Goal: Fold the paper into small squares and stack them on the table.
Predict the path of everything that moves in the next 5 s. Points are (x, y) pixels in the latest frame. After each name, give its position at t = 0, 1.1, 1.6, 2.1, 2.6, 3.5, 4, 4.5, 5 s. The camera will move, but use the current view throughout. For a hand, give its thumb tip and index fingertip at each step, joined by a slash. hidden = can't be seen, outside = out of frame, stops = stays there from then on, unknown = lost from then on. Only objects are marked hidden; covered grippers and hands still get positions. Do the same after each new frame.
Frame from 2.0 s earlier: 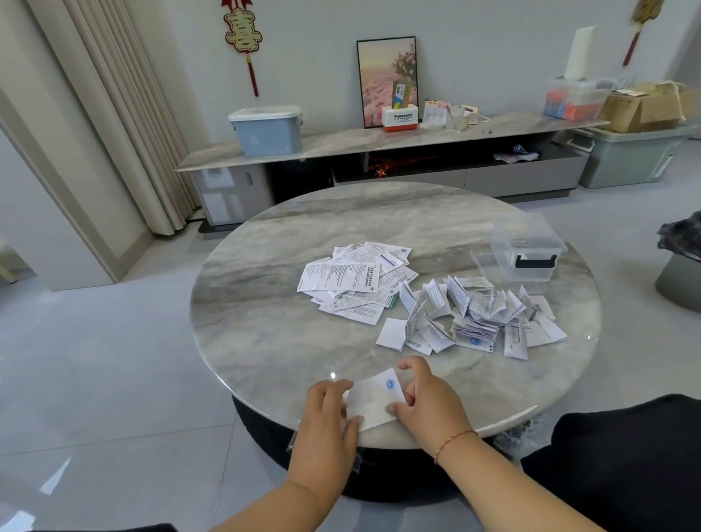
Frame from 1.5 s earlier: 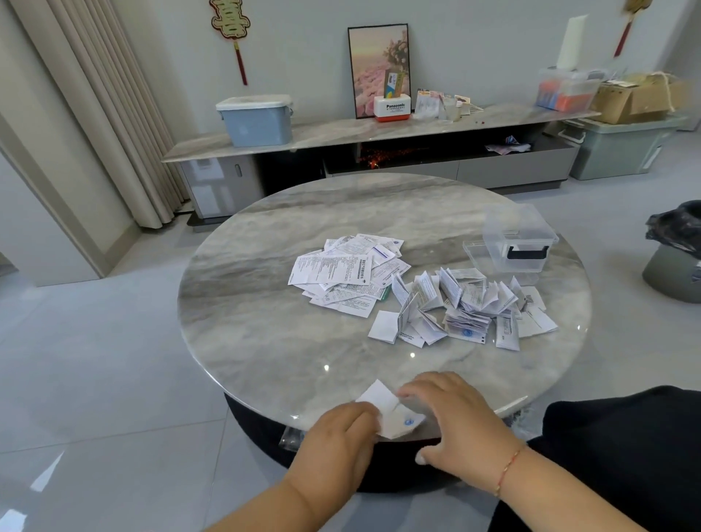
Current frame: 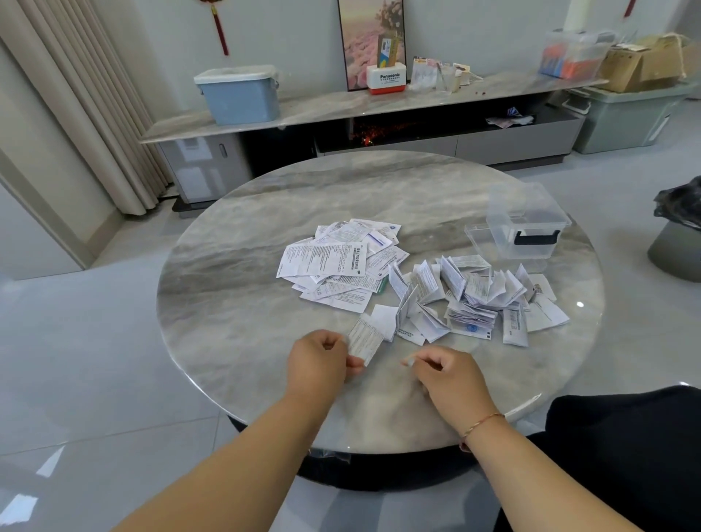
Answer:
white leaflet with blue round logo: (366, 339) (381, 312) (379, 327) (383, 335) (381, 357) (377, 325) stops
white leaflet with bold black heading: (322, 260) (322, 260) (322, 260) (322, 260) (322, 260) (318, 256) (320, 309) (356, 408) (364, 415)
left hand: (340, 340)/(349, 344) (384, 302)/(356, 283) (382, 315)/(361, 330) (369, 326)/(371, 327) (357, 338)/(370, 351) (341, 272)/(331, 266) (299, 322)/(302, 322) (328, 416)/(317, 386) (342, 448)/(348, 431)
right hand: (410, 360)/(402, 365) (403, 364)/(398, 372) (404, 365)/(398, 373) (388, 346)/(386, 317) (406, 345)/(394, 344) (411, 360)/(403, 362) (404, 371)/(401, 350) (378, 406)/(383, 362) (368, 462)/(364, 389)

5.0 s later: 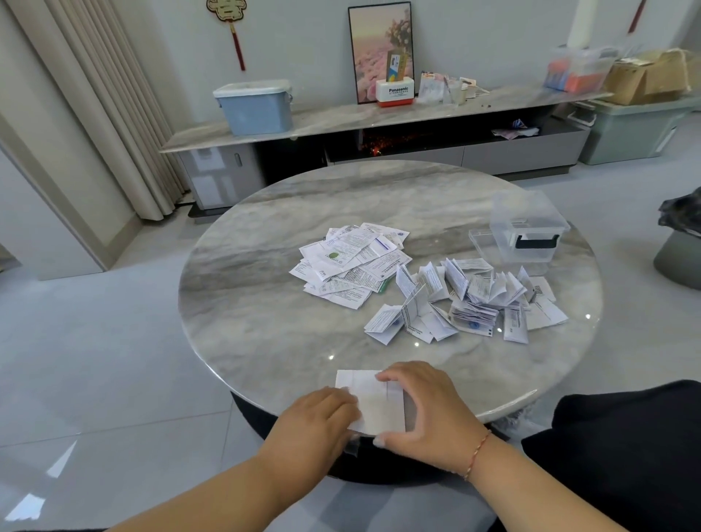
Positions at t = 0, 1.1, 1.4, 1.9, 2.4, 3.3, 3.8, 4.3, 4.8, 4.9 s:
white leaflet with bold black heading: (371, 400) (376, 414) (378, 406) (393, 368) (394, 350) (413, 356) stops
white leaflet with green logo: (337, 252) (337, 252) (337, 252) (337, 252) (337, 252) (341, 244) (356, 340) (338, 395) (360, 382) (361, 381)
left hand: (350, 432)/(356, 417) (365, 435)/(367, 411) (362, 415)/(361, 424) (365, 359)/(361, 364) (336, 292)/(321, 290) (329, 260)/(331, 250) (349, 348)/(357, 341) (322, 444)/(342, 409) (343, 378)/(333, 350) (349, 397)/(342, 365)
right hand: (375, 442)/(371, 377) (379, 453)/(369, 429) (377, 413)/(378, 419) (411, 355)/(410, 358) (421, 345)/(425, 337) (405, 348)/(408, 337) (389, 393)/(379, 339) (384, 440)/(364, 386) (374, 384)/(377, 358) (373, 381)/(378, 352)

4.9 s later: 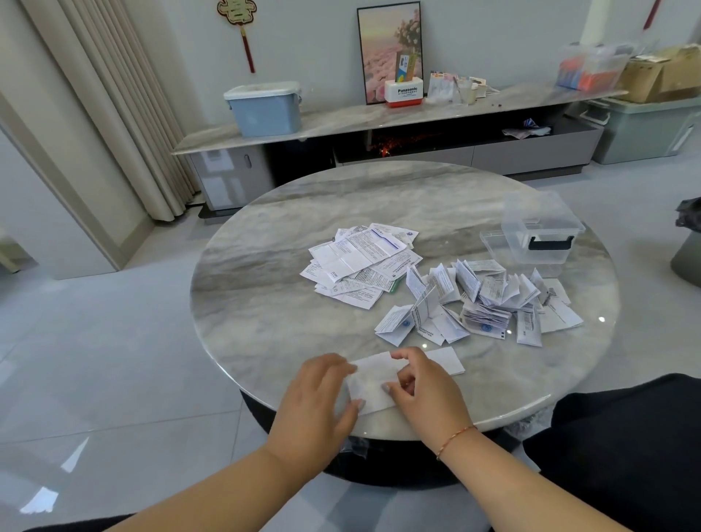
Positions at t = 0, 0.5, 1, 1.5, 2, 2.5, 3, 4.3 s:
white leaflet with green logo: (372, 383) (377, 406) (382, 391) (371, 417) (358, 346) (362, 326) stops
white leaflet with blue stripe: (358, 252) (358, 252) (358, 252) (358, 252) (358, 252) (357, 243) (350, 237) (380, 384)
left hand: (360, 399)/(353, 367) (360, 426)/(368, 410) (363, 385)/(370, 366) (362, 417)/(366, 415) (341, 333)/(340, 343) (341, 276)/(328, 265) (303, 264)/(309, 259) (376, 453)/(373, 390)
right hand: (383, 383)/(388, 354) (373, 445)/(371, 391) (383, 390)/(384, 372) (381, 420)/(376, 420) (428, 353)/(423, 357) (415, 350)/(411, 358) (408, 350)/(405, 355) (393, 399)/(416, 349)

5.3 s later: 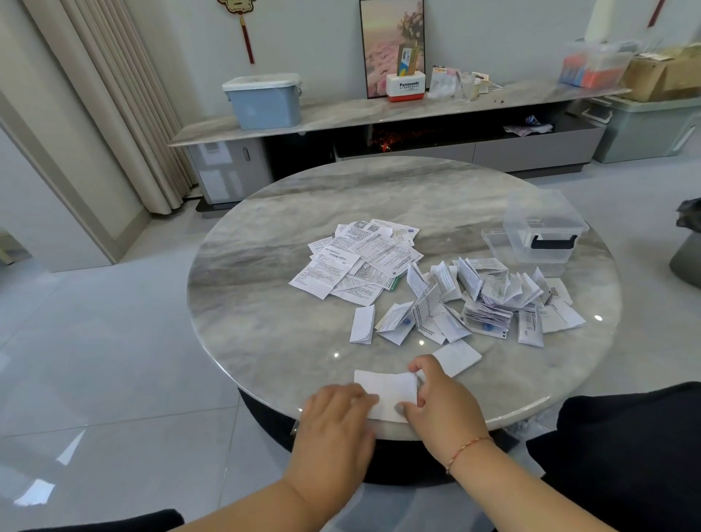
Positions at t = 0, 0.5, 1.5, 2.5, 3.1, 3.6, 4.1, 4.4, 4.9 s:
white leaflet with bold black heading: (451, 360) (451, 360) (451, 360) (451, 360) (455, 349) (459, 325) (462, 332) stops
white leaflet with blue stripe: (386, 395) (383, 407) (387, 409) (402, 366) (399, 354) (414, 318) stops
white printed leaflet: (324, 272) (324, 272) (324, 272) (324, 272) (328, 267) (318, 288) (381, 393) (400, 365) (406, 391)
left hand: (375, 427)/(373, 398) (368, 425)/(368, 422) (375, 431)/(380, 406) (385, 346)/(381, 354) (317, 284)/(308, 274) (295, 289)/(299, 283) (378, 378)/(370, 353) (388, 385)/(395, 355) (387, 400)/(385, 407)
right hand: (396, 398)/(407, 365) (394, 417)/(387, 393) (381, 441)/(383, 407) (449, 345)/(439, 348) (373, 390)/(382, 367) (390, 368)/(393, 334) (395, 381)/(389, 383) (401, 360)/(421, 361) (417, 398)/(411, 376)

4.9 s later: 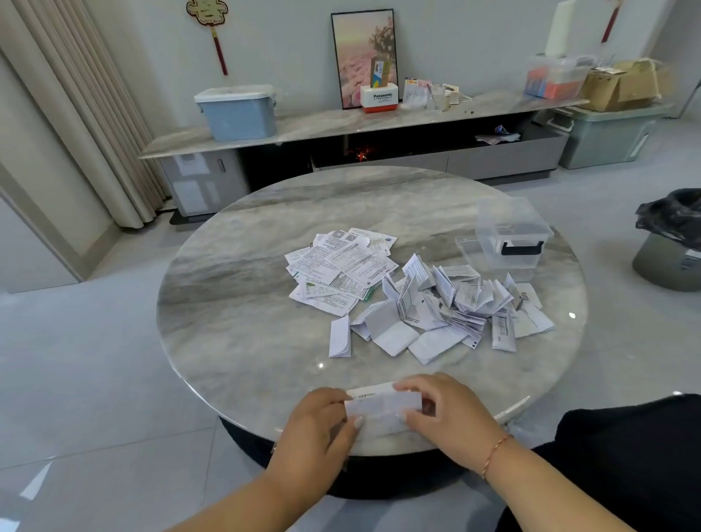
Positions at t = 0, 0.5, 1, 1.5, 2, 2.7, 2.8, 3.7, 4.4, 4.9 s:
white printed leaflet: (383, 405) (373, 407) (372, 418) (369, 412) (380, 411) (398, 335) stops
white printed leaflet: (317, 267) (317, 267) (317, 267) (317, 267) (317, 267) (317, 267) (315, 261) (274, 309) (360, 400) (367, 405)
left hand: (363, 416)/(363, 423) (394, 485)/(384, 418) (361, 432)/(353, 432) (370, 452)/(361, 419) (367, 395)/(364, 407) (336, 281)/(321, 274) (334, 274)/(315, 262) (251, 359)/(272, 349) (367, 471)/(363, 413) (350, 431)/(353, 418)
right hand: (394, 411)/(387, 389) (398, 398)/(399, 376) (377, 456)/(366, 409) (370, 402)/(373, 388) (379, 395)/(376, 400) (413, 349)/(410, 353) (403, 344)/(401, 353) (385, 371)/(380, 363) (378, 408)/(387, 364) (389, 447)/(372, 400)

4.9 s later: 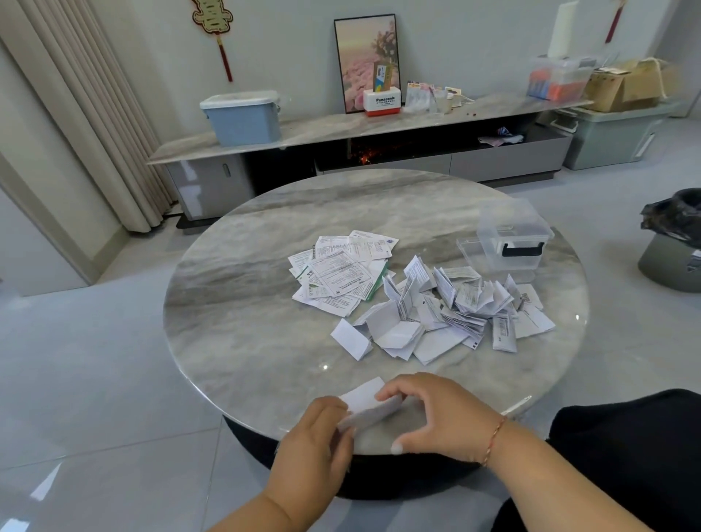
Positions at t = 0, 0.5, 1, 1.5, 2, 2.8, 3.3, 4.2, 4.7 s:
white printed leaflet: (368, 404) (366, 403) (373, 429) (372, 424) (373, 396) (318, 325) stops
white leaflet with printed tables: (340, 272) (340, 272) (340, 272) (340, 272) (340, 272) (336, 270) (333, 268) (372, 410) (369, 422)
left hand: (352, 430)/(354, 417) (354, 437)/(359, 412) (367, 440)/(364, 428) (362, 448)/(364, 434) (350, 381)/(351, 391) (339, 289)/(334, 283) (304, 273)/(304, 272) (381, 477)/(380, 426) (355, 441)/(357, 419)
right hand: (389, 445)/(372, 399) (375, 395)/(380, 361) (380, 442)/(370, 416) (376, 423)/(370, 403) (398, 387)/(394, 395) (394, 355)/(388, 363) (396, 352)/(390, 356) (384, 409)/(405, 358) (382, 420)/(369, 396)

